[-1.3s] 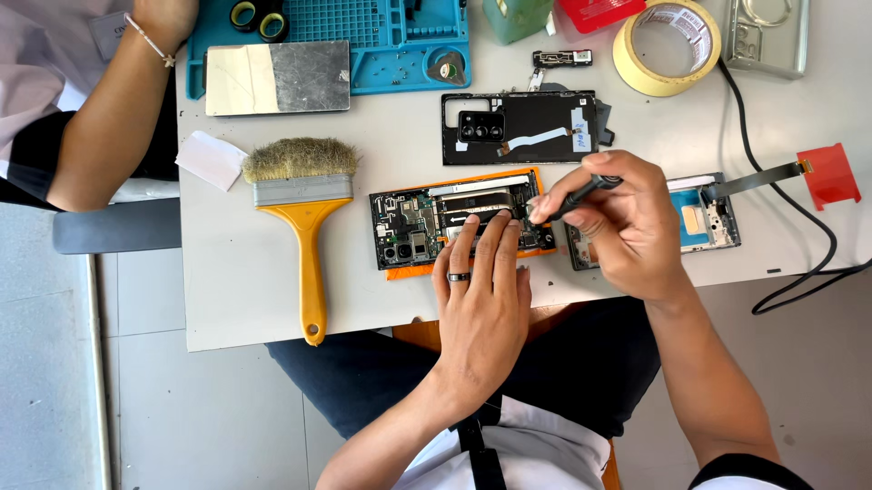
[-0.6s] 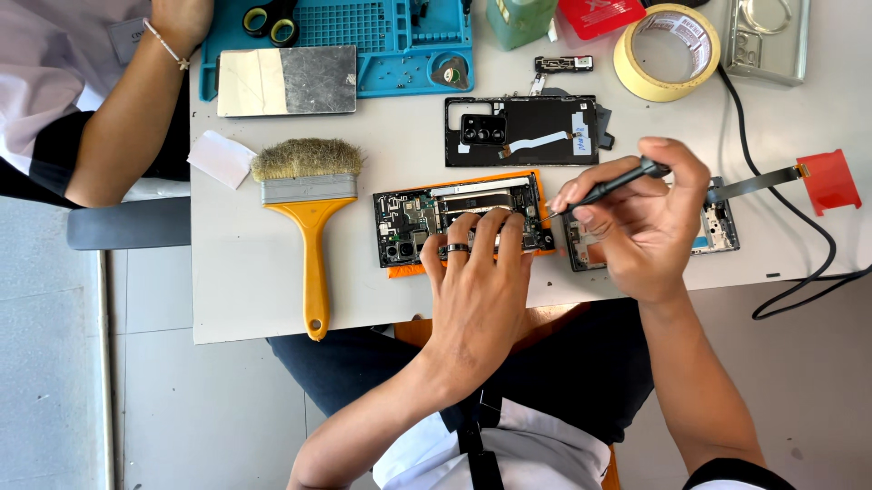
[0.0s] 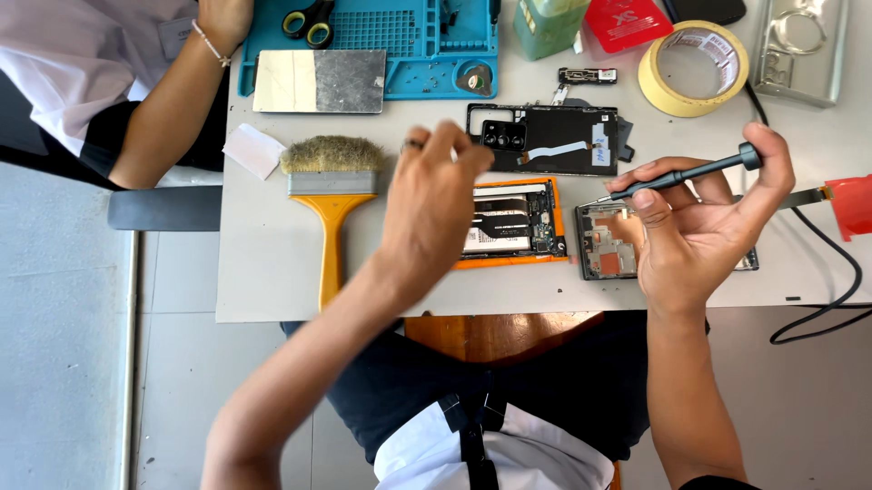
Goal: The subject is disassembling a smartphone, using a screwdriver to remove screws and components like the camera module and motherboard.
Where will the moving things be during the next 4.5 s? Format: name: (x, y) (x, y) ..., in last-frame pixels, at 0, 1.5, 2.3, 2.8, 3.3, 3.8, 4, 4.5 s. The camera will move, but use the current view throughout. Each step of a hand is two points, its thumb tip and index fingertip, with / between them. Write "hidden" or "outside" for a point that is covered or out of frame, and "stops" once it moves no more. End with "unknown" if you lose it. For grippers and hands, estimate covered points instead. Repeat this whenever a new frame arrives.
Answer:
dark precision screwdriver: (677, 177) (682, 189) (597, 146) (603, 151) (599, 155) (569, 190) (588, 178) (586, 169)
left hand: (445, 163)/(484, 158) (437, 73)/(438, 81) (546, 260)/(524, 239) (544, 260)/(532, 231) stops
right hand: (641, 179)/(743, 135) (641, 190)/(750, 150) (566, 162)/(619, 90) (572, 163)/(631, 99) (569, 167)/(624, 102) (549, 198)/(583, 161) (569, 193)/(593, 135) (580, 174)/(596, 120)

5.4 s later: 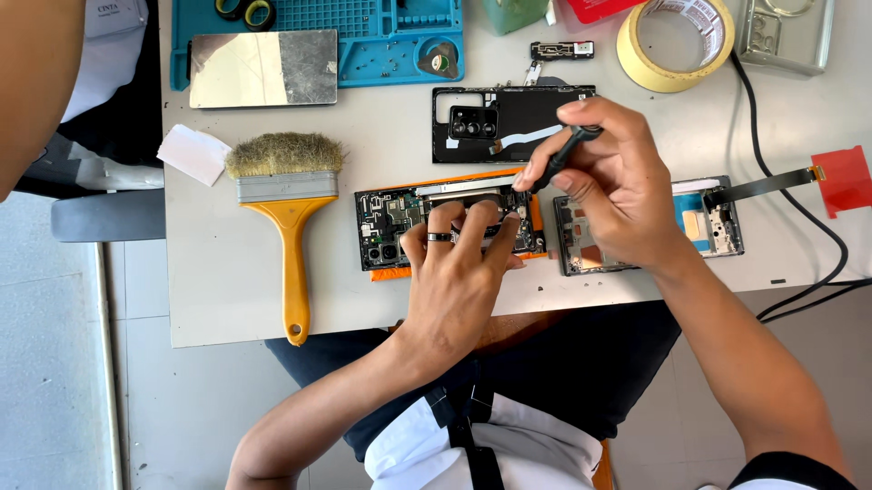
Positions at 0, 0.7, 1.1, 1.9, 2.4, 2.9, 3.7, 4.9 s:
dark precision screwdriver: (559, 159) (559, 170) (576, 159) (592, 148) (597, 150) (602, 152) (591, 158) (560, 198)
left hand: (516, 249)/(510, 221) (505, 206)/(504, 214) (517, 188)/(500, 197) (497, 199)/(509, 212) (351, 69)/(352, 81) (350, 51)/(339, 60) (482, 214)/(463, 151) (486, 259)/(490, 201)
right hand: (557, 168)/(564, 119) (540, 205)/(577, 128) (554, 176)/(603, 113) (567, 161)/(630, 86) (574, 161)/(628, 96) (579, 162)/(633, 102) (557, 176)/(621, 98) (545, 211)/(581, 164)

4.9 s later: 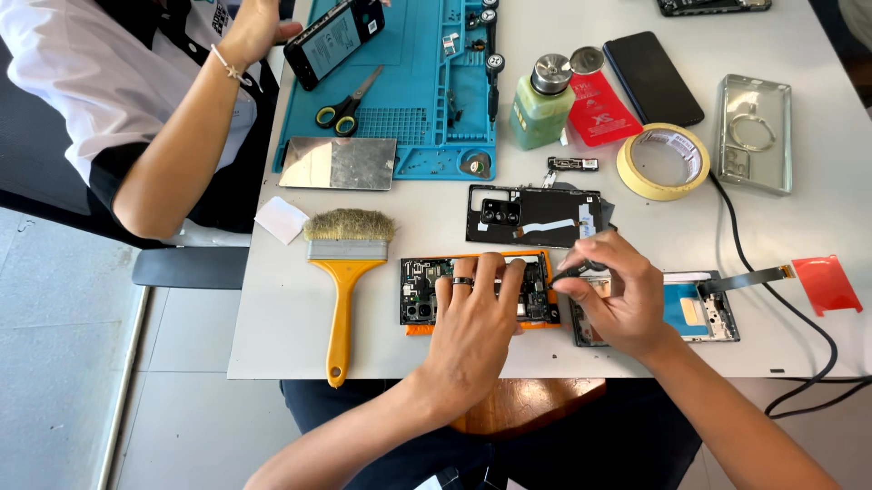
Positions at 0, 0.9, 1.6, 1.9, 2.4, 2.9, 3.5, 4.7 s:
left hand: (508, 326)/(514, 274) (502, 314)/(511, 304) (497, 315)/(508, 309) (498, 315)/(510, 302) (500, 315)/(511, 301) (493, 321)/(512, 307) (534, 327)/(514, 311) (508, 296)/(521, 303)
right hand: (558, 284)/(585, 248) (553, 286)/(571, 234) (554, 277)/(563, 237) (553, 281)/(563, 240) (561, 280)/(562, 235) (566, 275)/(555, 240) (563, 280)/(552, 243) (547, 299)/(565, 247)

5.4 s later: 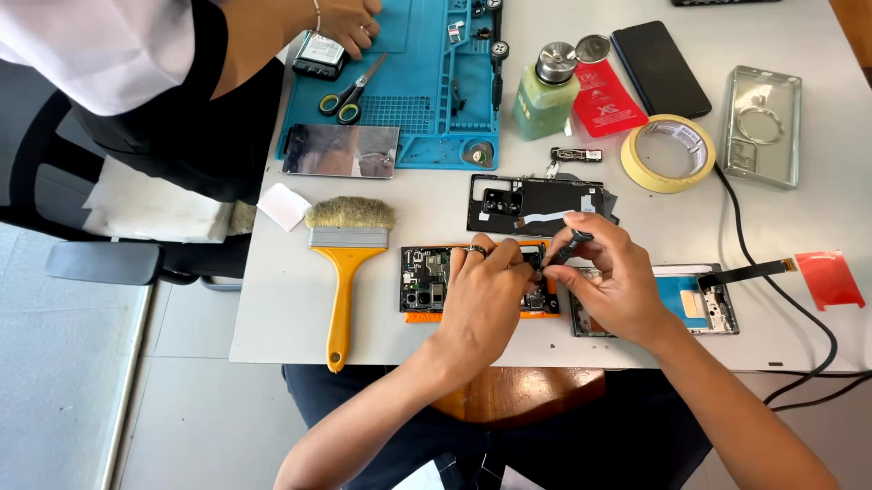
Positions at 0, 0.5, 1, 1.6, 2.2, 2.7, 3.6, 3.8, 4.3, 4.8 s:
dark precision screwdriver: (563, 253) (583, 238) (611, 227) (594, 232) (615, 228) (548, 264) (543, 264) (545, 265) (539, 264) (540, 258)
left hand: (528, 285)/(523, 284) (532, 280)/(528, 266) (465, 213)/(466, 220) (406, 148)/(409, 153) (469, 181)/(463, 182) (504, 308)/(510, 294) (485, 302)/(505, 295) stops
right hand: (553, 268)/(571, 214) (569, 255)/(600, 195) (596, 239)/(647, 188) (588, 238)/(614, 198) (595, 236)/(654, 185) (553, 268)/(544, 262) (546, 283)/(537, 273) (546, 282)/(547, 275) (546, 285)/(536, 276) (547, 279)/(533, 266)

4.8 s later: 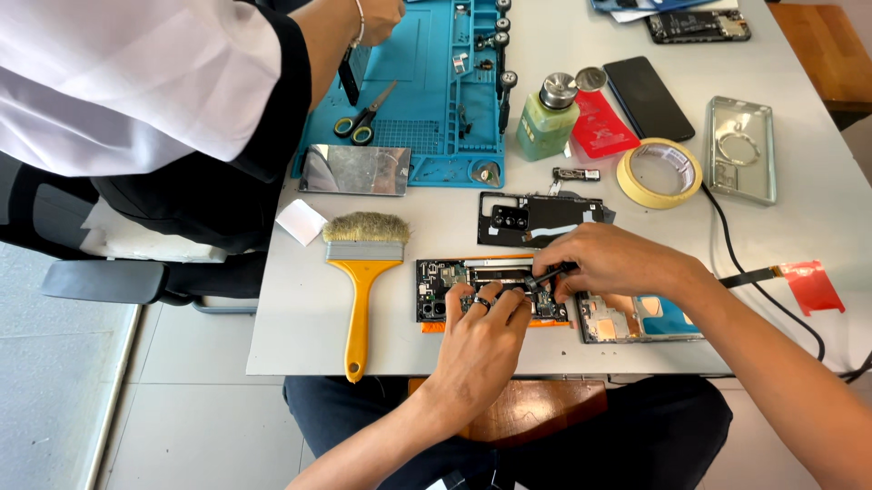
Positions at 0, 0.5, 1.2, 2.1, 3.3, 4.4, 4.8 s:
dark precision screwdriver: (550, 274) (496, 184) (594, 259) (589, 230) (581, 240) stops
left hand: (503, 312)/(522, 306) (506, 326)/(523, 311) (523, 315)/(528, 304) (526, 312)/(532, 302) (527, 310)/(535, 299) (513, 286)/(525, 288) (515, 277)/(522, 285)
right hand: (558, 293)/(544, 281) (493, 194)/(465, 112) (584, 263)/(578, 255) (564, 248)/(569, 244) (561, 254)/(565, 252) stops

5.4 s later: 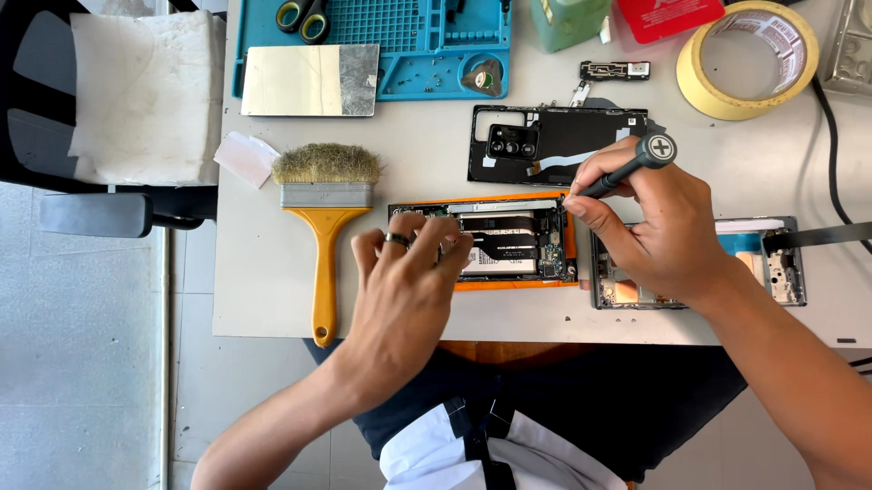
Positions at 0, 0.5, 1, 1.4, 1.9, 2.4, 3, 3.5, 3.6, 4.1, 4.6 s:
dark precision screwdriver: (613, 178) (616, 179) (617, 173) (619, 173) (619, 174) (648, 167) (617, 244) (594, 310) (585, 333) (580, 356) (595, 316)
left hand: (429, 266)/(458, 249) (490, 264)/(500, 239) (511, 233)/(536, 219) (557, 275)/(552, 227) (526, 229)/(530, 223) (522, 263)/(530, 234) (494, 278)/(525, 263) (499, 281)/(519, 265) (499, 278)/(518, 265) (504, 275)/(516, 269) (497, 268)/(514, 271)
right hand: (574, 197)/(583, 189) (577, 196)/(587, 186) (577, 193)/(586, 183) (580, 190)/(589, 179) (581, 190)/(592, 181) (597, 194)/(615, 171) (568, 266)/(589, 243) (550, 302)/(565, 293) (544, 314)/(560, 307) (554, 321)/(561, 321) (548, 302)/(575, 292)

